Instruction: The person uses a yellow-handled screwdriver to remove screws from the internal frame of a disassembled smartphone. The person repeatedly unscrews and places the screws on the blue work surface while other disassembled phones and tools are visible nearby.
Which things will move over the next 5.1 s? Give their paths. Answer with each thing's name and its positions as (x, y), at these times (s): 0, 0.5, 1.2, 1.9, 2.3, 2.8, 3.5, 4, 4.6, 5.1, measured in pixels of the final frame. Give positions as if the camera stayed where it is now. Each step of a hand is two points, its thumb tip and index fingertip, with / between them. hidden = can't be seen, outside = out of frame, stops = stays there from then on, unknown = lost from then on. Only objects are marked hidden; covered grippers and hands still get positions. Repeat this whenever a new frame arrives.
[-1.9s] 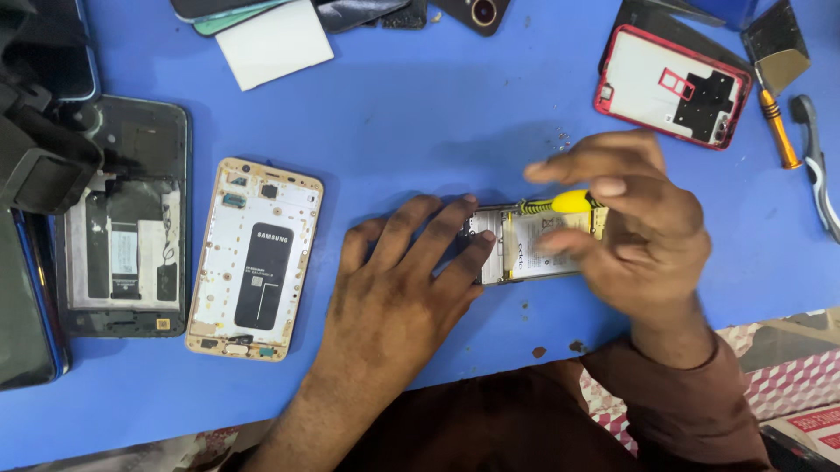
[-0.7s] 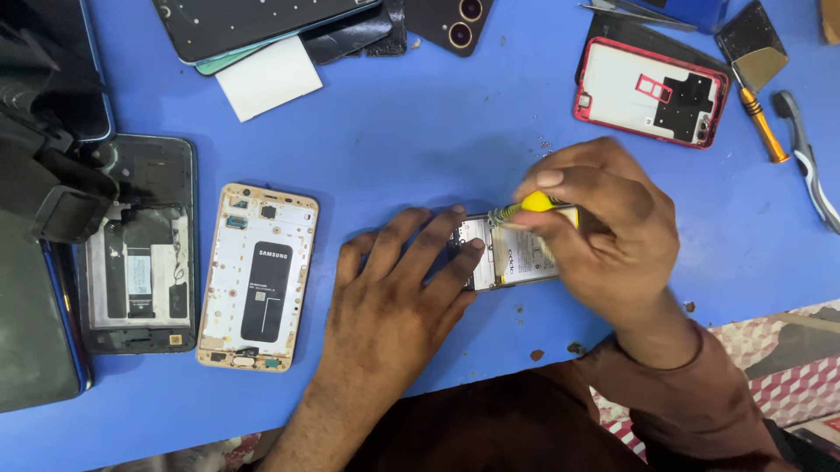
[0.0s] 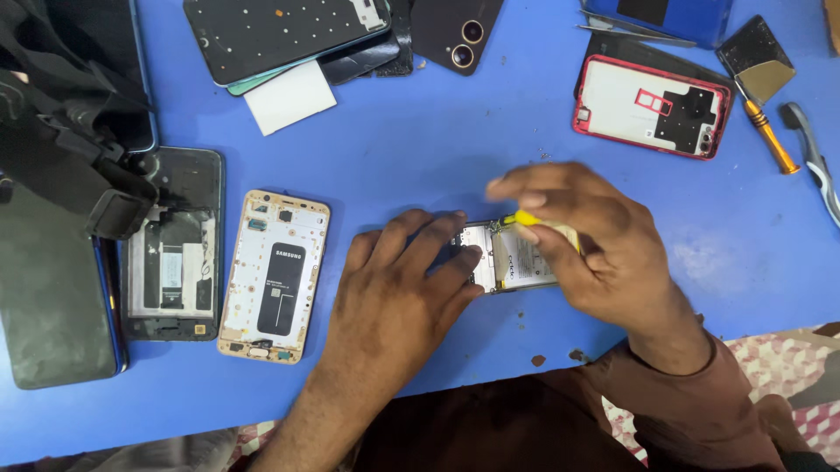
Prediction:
yellow and black screwdriver: (526, 218) (528, 206) (597, 192) (748, 197) (736, 202) (582, 247) (528, 232) (495, 247) (487, 250) (474, 256)
left hand: (474, 297)/(471, 256) (470, 249)/(464, 223) (477, 227)/(481, 198) (519, 191)/(532, 179) (481, 204)/(477, 198) (459, 310)/(444, 222) (456, 303)/(439, 227) (453, 303)/(434, 226) (451, 298)/(431, 223) (451, 300)/(429, 222)
right hand: (520, 234)/(532, 204) (510, 214)/(533, 174) (570, 200)/(655, 146) (703, 198)/(839, 181) (702, 215)/(818, 190) (567, 246)/(648, 206) (520, 230)/(559, 191) (477, 250)/(508, 218) (486, 251)/(493, 222) (486, 253)/(475, 245)

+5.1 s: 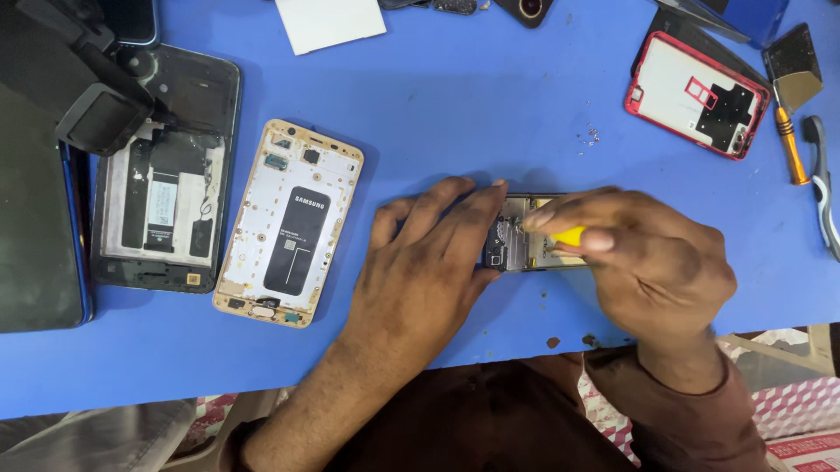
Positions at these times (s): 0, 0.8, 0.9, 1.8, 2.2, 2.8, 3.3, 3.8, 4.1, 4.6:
yellow and black screwdriver: (567, 236) (576, 223) (576, 216) (582, 210) (578, 215) (609, 207) (661, 210) (818, 247) (788, 237) (741, 266)
left hand: (494, 278)/(495, 189) (497, 279)/(498, 190) (498, 279)/(499, 190) (498, 278)/(503, 187) (498, 277)/(504, 185) (498, 242)/(508, 204) (525, 231)/(529, 217) (568, 177)/(583, 165) (542, 178)/(554, 156) (518, 299)/(517, 190)
right hand: (570, 234)/(586, 225) (561, 238)/(595, 199) (554, 248)/(596, 199) (555, 221)/(599, 182) (558, 222)/(593, 190) (596, 217)/(654, 169) (639, 212)/(750, 171) (792, 234)/outside (770, 232)/(791, 225) (729, 265)/(719, 265)

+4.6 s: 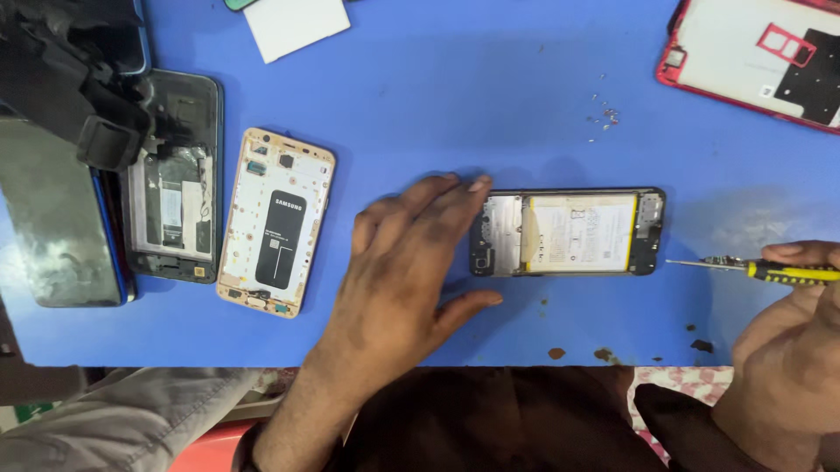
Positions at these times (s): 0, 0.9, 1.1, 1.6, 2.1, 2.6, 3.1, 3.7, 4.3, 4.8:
yellow and black screwdriver: (803, 274) (646, 328) (625, 318) (613, 314) (600, 324) (572, 317) (565, 314) (545, 320) (549, 308) (547, 301)
left hand: (495, 301)/(475, 188) (494, 280)/(506, 246) (496, 288)/(505, 248) (481, 279)/(491, 246) (477, 278)/(483, 247) stops
right hand: (782, 272)/(774, 271) (654, 333)/(720, 317) (607, 329)/(669, 296) (609, 316)/(667, 299) (582, 334)/(634, 309) (559, 304)/(599, 292) (551, 309)/(583, 296) (522, 314)/(547, 308) (540, 306)/(546, 292) (535, 308)/(566, 290)

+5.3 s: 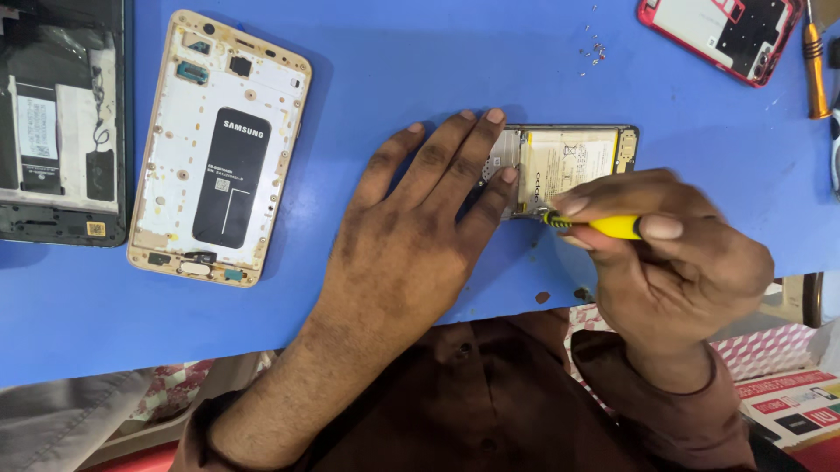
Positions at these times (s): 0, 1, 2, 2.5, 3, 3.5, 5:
yellow and black screwdriver: (614, 227) (604, 230) (617, 215) (658, 207) (652, 208) (644, 207) (634, 214)
right hand: (582, 238)/(644, 208) (590, 237)/(628, 227) (589, 244)/(643, 203) (632, 216)/(727, 178) (622, 213)/(721, 176) (614, 214)/(712, 184) (607, 224)/(702, 198)

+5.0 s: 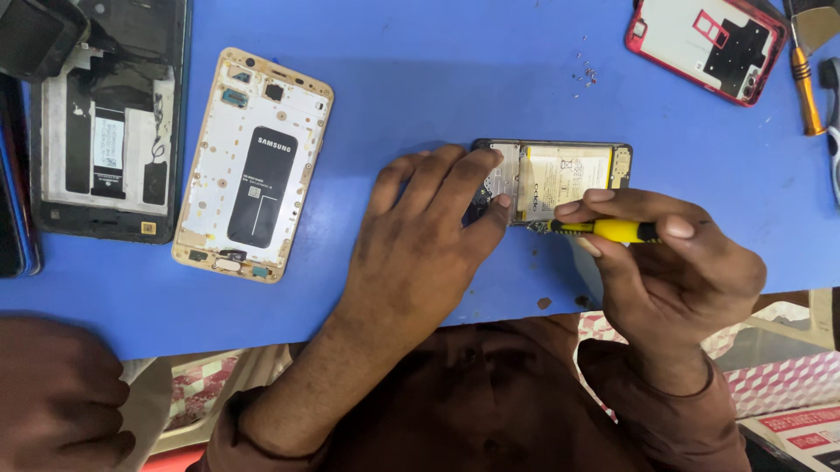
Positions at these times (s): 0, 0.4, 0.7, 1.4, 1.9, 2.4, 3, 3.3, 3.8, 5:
yellow and black screwdriver: (616, 231) (612, 230) (615, 210) (624, 220) (621, 218) (599, 235) (604, 215) (645, 205) (698, 199) outside
left hand: (494, 224)/(494, 204) (493, 225)/(498, 201) (489, 225)/(496, 198) (491, 226)/(499, 205) (493, 222)/(495, 208) (491, 219)/(493, 205) (490, 218)/(498, 199) (497, 226)/(502, 193) (525, 202)/(520, 198) (574, 145)/(599, 91)
right hand: (596, 240)/(671, 216) (592, 241)/(663, 209) (585, 221)/(663, 195) (600, 227)/(684, 189) (596, 226)/(678, 188) (553, 249)/(608, 210) (595, 222)/(681, 186) (624, 209)/(746, 179) (673, 196)/(811, 180) (827, 178)/outside

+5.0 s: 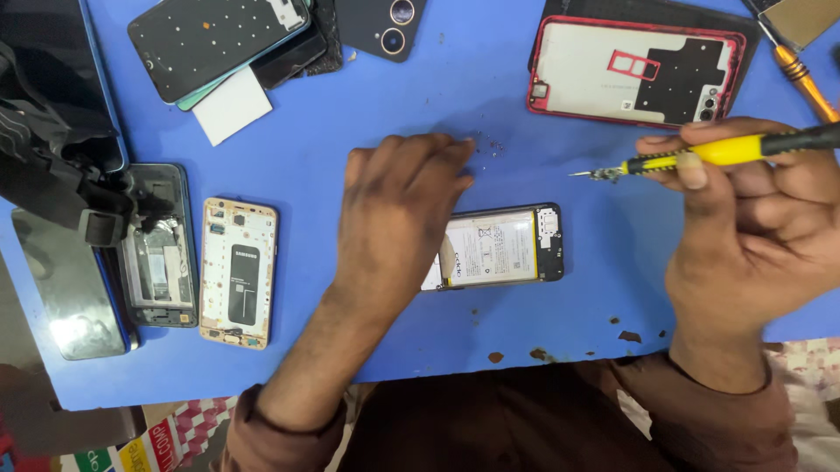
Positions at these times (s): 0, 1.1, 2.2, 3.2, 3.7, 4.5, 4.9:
yellow and black screwdriver: (723, 152) (653, 225) (619, 214) (596, 216) (600, 214) (604, 205) (615, 177)
left hand: (470, 187)/(468, 144) (481, 285)/(461, 195) (499, 264)/(487, 193) stops
right hand: (705, 166)/(781, 137) (640, 223)/(729, 203) (600, 217)/(664, 185) (577, 231)/(629, 187) (597, 211)/(632, 181) (605, 202)/(645, 170) (613, 166)/(671, 152)

